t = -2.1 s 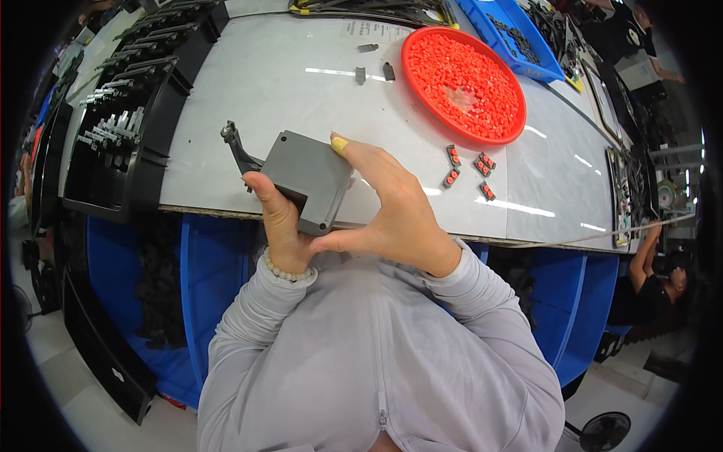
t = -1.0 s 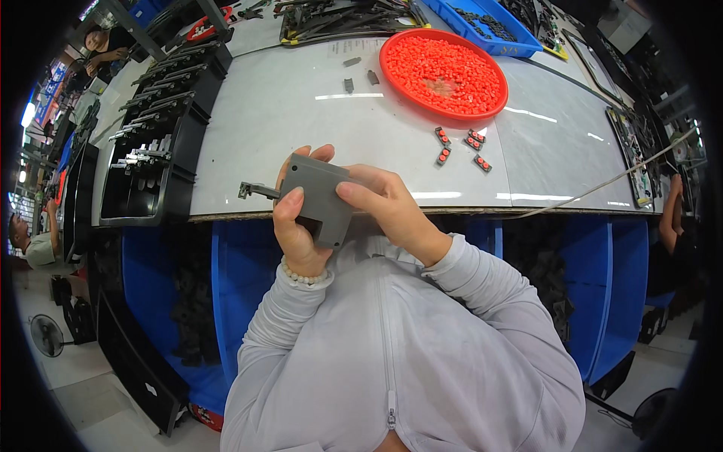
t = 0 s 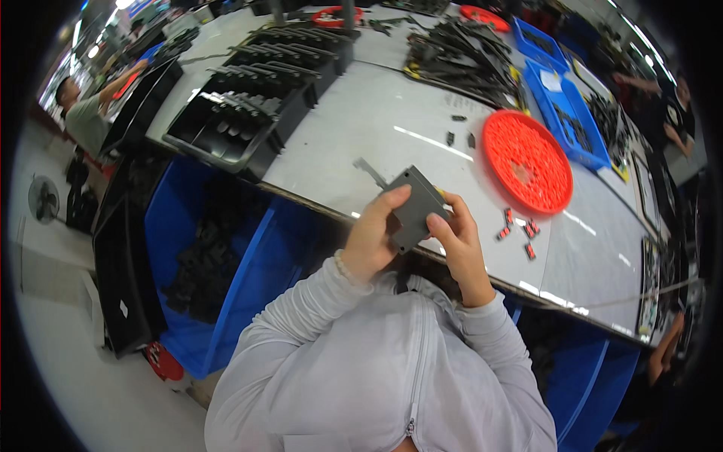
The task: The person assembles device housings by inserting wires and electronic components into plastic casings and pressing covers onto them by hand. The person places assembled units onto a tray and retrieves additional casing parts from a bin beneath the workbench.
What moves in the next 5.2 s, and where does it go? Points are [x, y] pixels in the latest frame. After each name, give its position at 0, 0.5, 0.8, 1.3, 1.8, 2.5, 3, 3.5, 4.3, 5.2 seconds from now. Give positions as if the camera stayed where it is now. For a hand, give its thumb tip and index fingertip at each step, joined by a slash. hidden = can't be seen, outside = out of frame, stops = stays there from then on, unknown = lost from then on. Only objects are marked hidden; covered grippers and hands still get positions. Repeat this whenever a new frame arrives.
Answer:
assembled gray housing with long arm: [413, 206] [178, 122] [185, 118] [199, 122] [197, 122] hidden hidden hidden hidden hidden
bunch of gray plastic casings: hidden hidden hidden hidden hidden [222, 280] [222, 280] [222, 280] [222, 280] [256, 302]
left hand: [399, 190]/[419, 185] [198, 107]/[192, 102] [188, 116]/[183, 111] [208, 127]/[210, 112] [195, 137]/[200, 116] [205, 292]/[197, 287] [197, 300]/[184, 311] [196, 302]/[192, 320] [227, 283]/[217, 287] [236, 320]/[241, 333]
right hand: [426, 218]/[426, 195] [408, 218]/[410, 181] [433, 216]/[435, 195] [441, 218]/[442, 203] [431, 215]/[431, 201] [413, 246]/[407, 228] [359, 216]/[352, 198] [347, 207]/[349, 187] [340, 202]/[338, 184] [265, 249]/[252, 236]

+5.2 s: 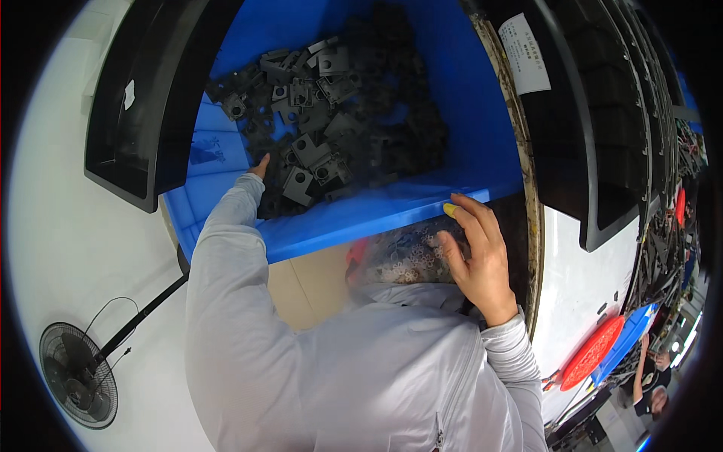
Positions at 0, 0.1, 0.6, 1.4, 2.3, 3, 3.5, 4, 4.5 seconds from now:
bunch of gray plastic casings: [311, 162] [313, 162] [313, 164] [328, 155] [334, 150] [325, 122] outside [694, 258] [626, 232]
left hand: [267, 153]/[261, 164] [272, 150]/[272, 163] [277, 153]/[277, 158] [294, 140]/[308, 146] [306, 131]/[324, 146] [284, 87]/[308, 92] unknown
right hand: [447, 237]/[452, 209] [446, 236]/[450, 210] [381, 152]/[384, 124] [349, 142]/[378, 128] [343, 138]/[361, 132] [348, 94]/[352, 97] outside unknown

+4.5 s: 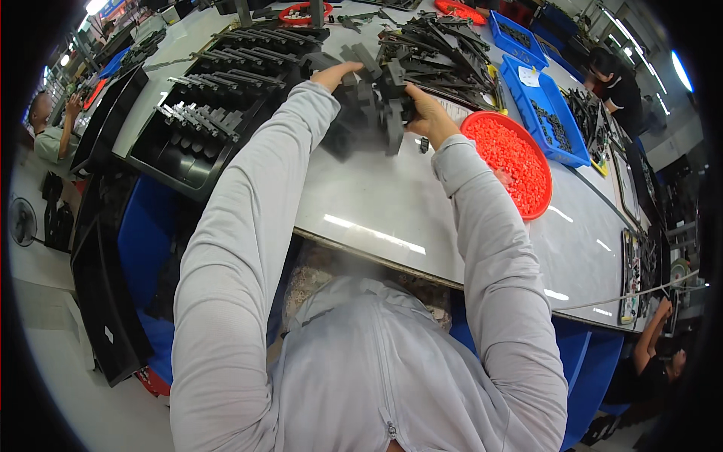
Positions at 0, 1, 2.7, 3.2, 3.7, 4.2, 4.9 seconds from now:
long gray plastic arm with wired components: hidden hidden hidden hidden hidden [458, 8] [571, 0]
left hand: [357, 64]/[353, 67] [390, 206]/[397, 174] [381, 205]/[391, 183] [383, 210]/[393, 186] [382, 211]/[390, 188] [381, 211]/[390, 187] [378, 210]/[387, 171]
right hand: [400, 80]/[394, 84] [392, 84]/[397, 91] [485, 31]/[484, 20] [484, 46]/[482, 38] [414, 18]/[429, 17] [457, 6]/[459, 9] [576, 7]/[573, 0]

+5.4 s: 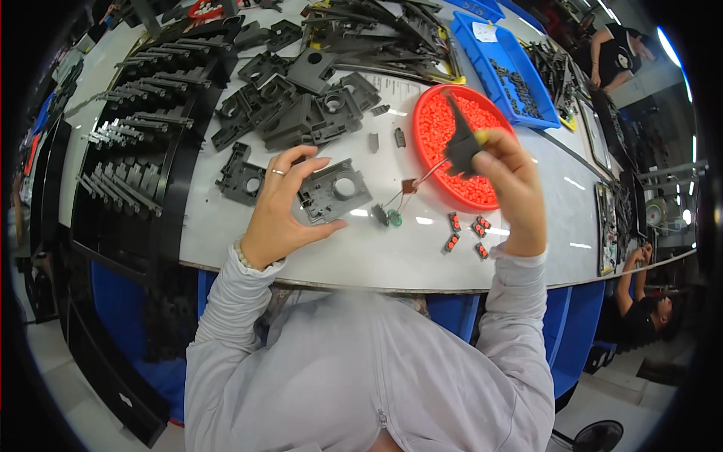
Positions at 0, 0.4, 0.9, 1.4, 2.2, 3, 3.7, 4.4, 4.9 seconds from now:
gray open casing with round hole: [333, 192] [350, 214] [338, 227] [338, 215] [370, 236] [366, 244] [353, 238] [367, 227] [375, 230]
long gray plastic arm with wired components: [462, 147] [384, 197] [377, 237] [451, 211] [387, 235] [378, 230] [358, 288] [337, 229] [364, 245]
small gray piece with two red buttons: [451, 243] hidden hidden hidden hidden hidden [450, 244] [402, 236] [395, 236]
left hand: [338, 224]/[326, 162] [364, 239]/[354, 181] [283, 162]/[351, 183] [337, 208]/[358, 184] [387, 274]/[389, 203] [392, 268]/[391, 232] [381, 281]/[369, 189] [367, 272]/[373, 170] [388, 279]/[387, 188]
right hand: [477, 158]/[469, 138] [398, 207]/[391, 194] [405, 244]/[400, 226] [471, 234]/[466, 210] [408, 246]/[411, 226] [394, 242]/[394, 221] [457, 251]/[453, 242] [406, 254]/[407, 239] [411, 250]/[402, 242]

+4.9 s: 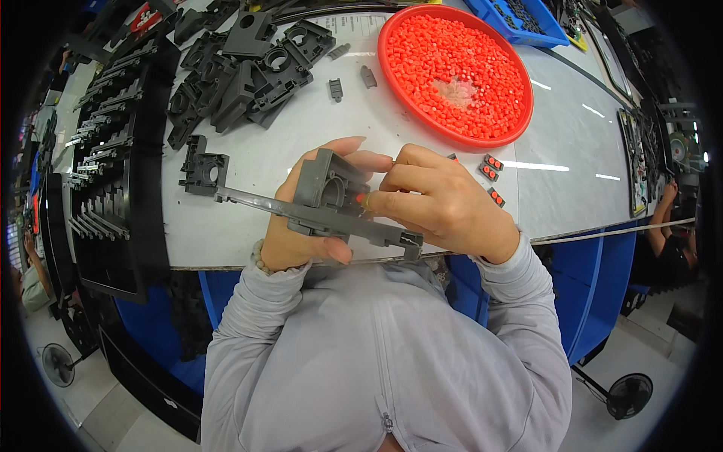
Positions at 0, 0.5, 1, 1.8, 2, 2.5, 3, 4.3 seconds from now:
gray open casing with round hole: [331, 198] [335, 195] [328, 193] [315, 187] [303, 188] [299, 187] [299, 193] [311, 208]
long gray plastic arm with wired components: [320, 220] [326, 209] [325, 212] [255, 152] [238, 139] [250, 164] [272, 207] [280, 253]
small gray piece with two red buttons: [360, 200] [358, 196] [357, 192] [359, 193] [347, 197] [339, 187] [344, 191] hidden
left hand: [347, 265]/[349, 138] [356, 259]/[355, 138] [350, 252]/[345, 141] [313, 205]/[325, 112] [285, 194]/[318, 117] [311, 190]/[303, 122] [324, 194]/[308, 125] [333, 260]/[313, 143]
right hand: [394, 212]/[378, 204] [395, 213]/[379, 202] [381, 209]/[370, 200] [347, 250]/[333, 214] [362, 246]/[344, 248] [369, 231]/[367, 194] [369, 223]/[387, 185] [352, 215]/[367, 190]

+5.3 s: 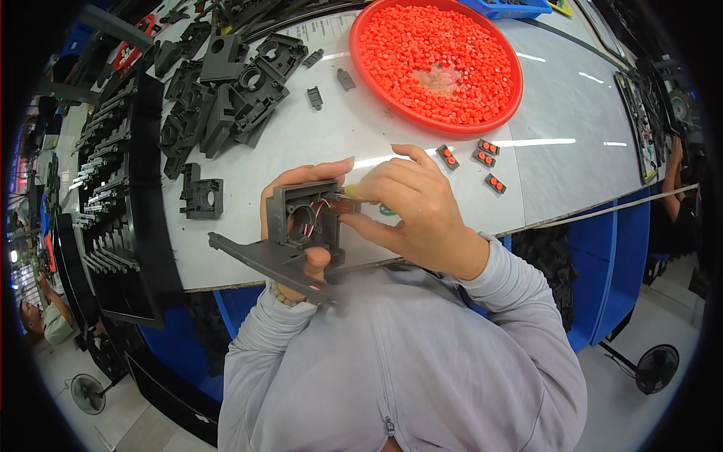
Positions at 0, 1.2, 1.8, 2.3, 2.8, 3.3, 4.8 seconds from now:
gray open casing with round hole: [305, 220] [293, 217] [307, 202] [320, 221] [324, 219] [321, 221] [294, 213]
long gray plastic arm with wired components: [275, 263] [263, 239] [270, 192] [284, 189] [281, 180] [282, 176] [250, 225]
left hand: [324, 266]/[302, 155] [306, 243]/[301, 153] [283, 217]/[319, 144] [271, 222]/[346, 166] [266, 211]/[341, 164] [270, 198]/[330, 160] [294, 196]/[302, 163]
right hand: [353, 217]/[357, 196] [388, 186]/[375, 166] [355, 265]/[332, 260] [333, 210]/[320, 186] [336, 205]/[325, 180] [338, 205]/[325, 187] [394, 176]/[388, 179]

